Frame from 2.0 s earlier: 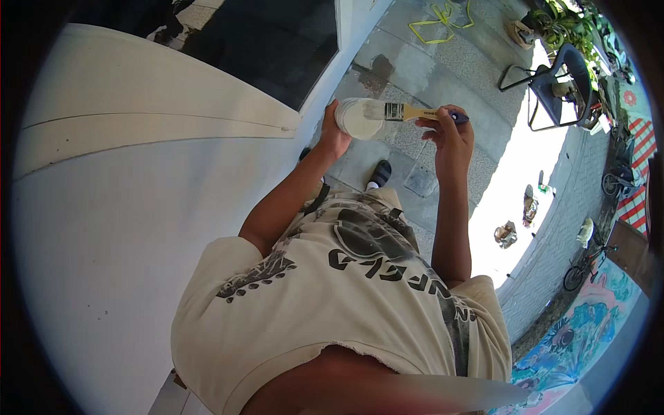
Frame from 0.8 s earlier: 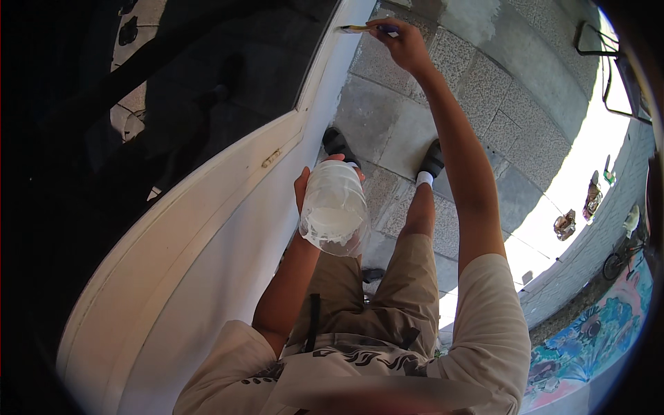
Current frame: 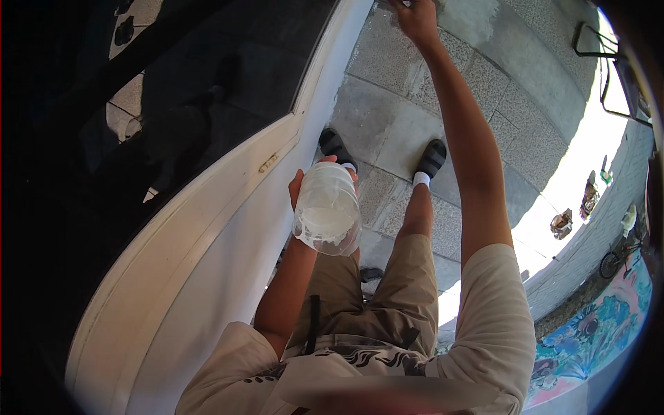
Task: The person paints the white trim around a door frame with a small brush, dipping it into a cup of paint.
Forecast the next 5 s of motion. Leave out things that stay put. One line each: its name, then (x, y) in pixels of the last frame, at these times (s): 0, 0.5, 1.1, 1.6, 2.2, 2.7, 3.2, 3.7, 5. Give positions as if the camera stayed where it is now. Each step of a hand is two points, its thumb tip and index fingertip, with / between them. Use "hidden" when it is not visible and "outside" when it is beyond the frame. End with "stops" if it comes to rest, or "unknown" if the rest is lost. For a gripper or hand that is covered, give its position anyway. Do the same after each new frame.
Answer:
small paintbrush with blue-tipped wooden handle: (398, 2) (360, 29) (360, 33) (368, 12) (363, 12) outside (380, 1) (385, 3) (387, 1)
right hand: outside (366, 30)/(363, 23) (365, 34)/(364, 28) (378, 6)/(382, 6) (371, 8)/(374, 9) outside outside/(385, 2) (392, 3)/(389, 2) outside

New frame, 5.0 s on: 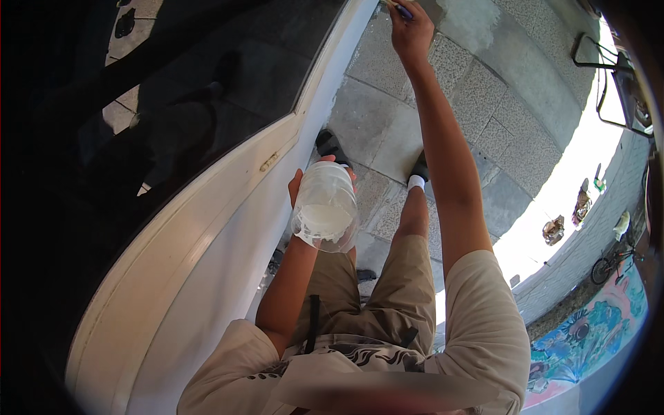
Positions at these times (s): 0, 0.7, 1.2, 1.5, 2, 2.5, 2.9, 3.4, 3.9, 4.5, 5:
clear plastic cup of white paint: (326, 205) (328, 206) (325, 206) (326, 208) (325, 210) (327, 210) (349, 242) (452, 273) (538, 323) (523, 329) (543, 327)
small paintbrush with blue-tipped wooden handle: (395, 6) (391, 9) (357, 48) (412, 6) (351, 63) (329, 106) (461, 153) (631, 314) hidden hidden hidden
left hand: (297, 169)/(333, 155) (299, 169)/(335, 156) (294, 169)/(332, 155) (294, 171)/(331, 158) (292, 172)/(331, 158) (295, 172)/(334, 156) (312, 206)/(358, 192) (412, 272)/(455, 242) (491, 340)/(554, 305) (480, 347)/(556, 308) (481, 358)/(561, 310)
right hand: (392, 3)/outside (387, 6)/(388, 1) (361, 51)/(358, 45) outside (355, 71)/(354, 64) (336, 113)/(333, 104) (472, 157)/(468, 148) unknown

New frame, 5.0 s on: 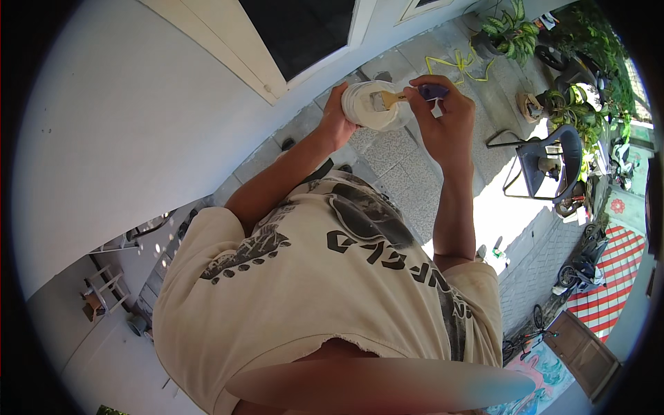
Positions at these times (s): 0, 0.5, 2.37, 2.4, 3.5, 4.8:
clear plastic cup of white paint: (372, 105) (361, 101) (274, 131) stops
small paintbrush with blue-tipped wooden handle: (405, 96) (405, 96) (326, 73) (320, 76) (353, 72) (330, 70)
left hand: (343, 83)/(372, 86) (333, 84)/(360, 86) (269, 112)/(288, 115) stops
right hand: (407, 92)/(412, 87) (426, 87)/(427, 86) (327, 77)/(329, 74) (320, 80)/(322, 76) (345, 66)/(348, 65) (335, 69)/(335, 72)

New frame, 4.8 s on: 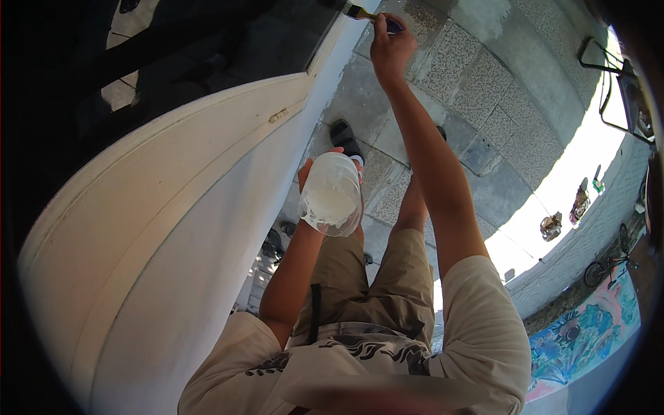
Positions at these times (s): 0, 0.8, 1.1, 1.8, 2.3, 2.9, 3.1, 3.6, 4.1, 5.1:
clear plastic cup of white paint: (332, 194) (334, 191) (336, 189) (340, 187) (353, 186) (348, 188) (342, 189) (336, 191) stops
small paintbrush with blue-tipped wooden handle: (372, 18) (377, 3) (377, 2) (365, 32) (369, 12) (395, 9) (351, 53) (354, 44) (355, 50) (374, 17)
left hand: (307, 159)/(340, 147) (307, 157)/(343, 145) (310, 153)/(346, 142) (320, 151)/(354, 143) (335, 149)/(370, 141) (329, 150)/(363, 141) (318, 153)/(356, 141) (316, 154)/(350, 144) (314, 158)/(347, 146) (313, 160)/(345, 148)
right hand: (382, 14)/(382, 17) outside/(384, 2) outside (370, 35)/(369, 29) (369, 18)/(370, 12) (395, 9)/(397, 4) (354, 64)/(353, 54) (357, 46)/(357, 40) (359, 58)/(358, 49) (375, 23)/(378, 17)

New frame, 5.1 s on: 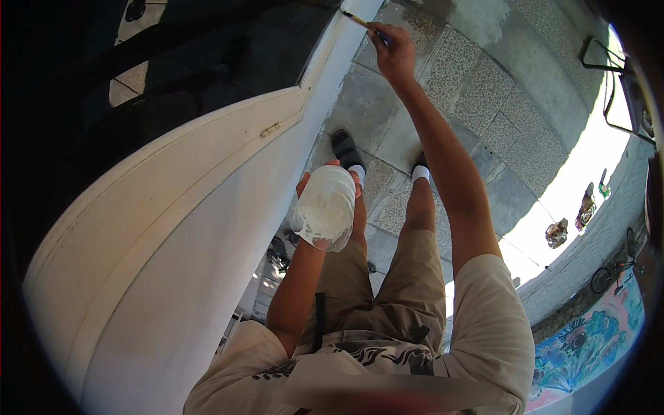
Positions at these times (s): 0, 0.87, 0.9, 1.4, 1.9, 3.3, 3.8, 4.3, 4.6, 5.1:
clear plastic cup of white paint: (325, 207) (332, 207) (332, 207) (343, 208) (410, 245) (559, 318) (576, 299) (572, 290) (573, 291) (571, 270)
small paintbrush with blue-tipped wooden handle: (366, 26) (372, 22) (365, 31) (382, 116) (555, 184) hidden hidden hidden hidden hidden
left hand: (305, 173)/(336, 161) (308, 173)/(344, 160) (308, 174)/(344, 160) (330, 174)/(362, 157) (397, 231)/(441, 211) (540, 333)/(597, 290) (549, 312)/(598, 275) (547, 297)/(592, 267) (553, 296)/(597, 271) (544, 272)/(590, 249)
right hand: (368, 33)/(369, 26) (371, 31)/(375, 23) (366, 40)/(369, 32) (388, 121)/(388, 116) (575, 188)/(563, 182) unknown

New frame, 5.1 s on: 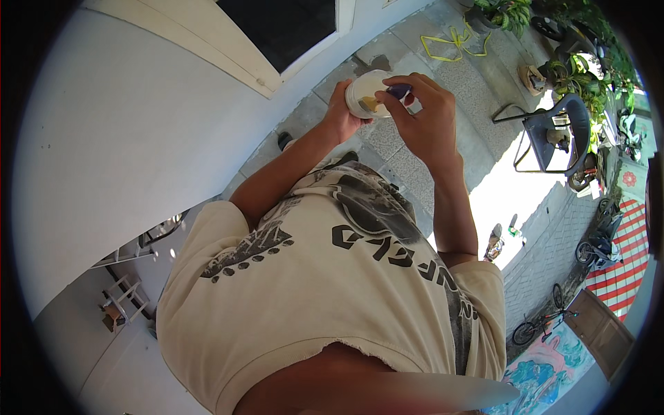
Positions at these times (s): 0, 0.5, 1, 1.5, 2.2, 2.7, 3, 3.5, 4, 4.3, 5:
clear plastic cup of white paint: (371, 95) (371, 94) (369, 93) (366, 92) (340, 97) (286, 109) (283, 108) (283, 109) (284, 108) (286, 107) (289, 104)
small paintbrush with blue-tipped wooden handle: (383, 98) (387, 93) (386, 92) (381, 94) (389, 88) (351, 80) (324, 78) (329, 61) (343, 54) stops
left hand: (349, 82)/(375, 83) (349, 79)/(374, 83) (348, 80)/(373, 82) (342, 79)/(370, 82) (321, 82)/(345, 83) (286, 92)/(301, 96) (283, 90)/(300, 93) (283, 94)/(298, 97) (285, 94)/(300, 97) (286, 93)/(301, 95) (289, 90)/(305, 92)
right hand: (383, 96)/(390, 84) (387, 92)/(395, 80) (389, 90)/(394, 80) (384, 94)/(389, 82) (417, 85)/(411, 86) (359, 89)/(355, 88) (328, 83)/(328, 78) (328, 68)/(329, 61) (347, 59)/(345, 55) (343, 60)/(342, 52) (341, 62)/(340, 55)

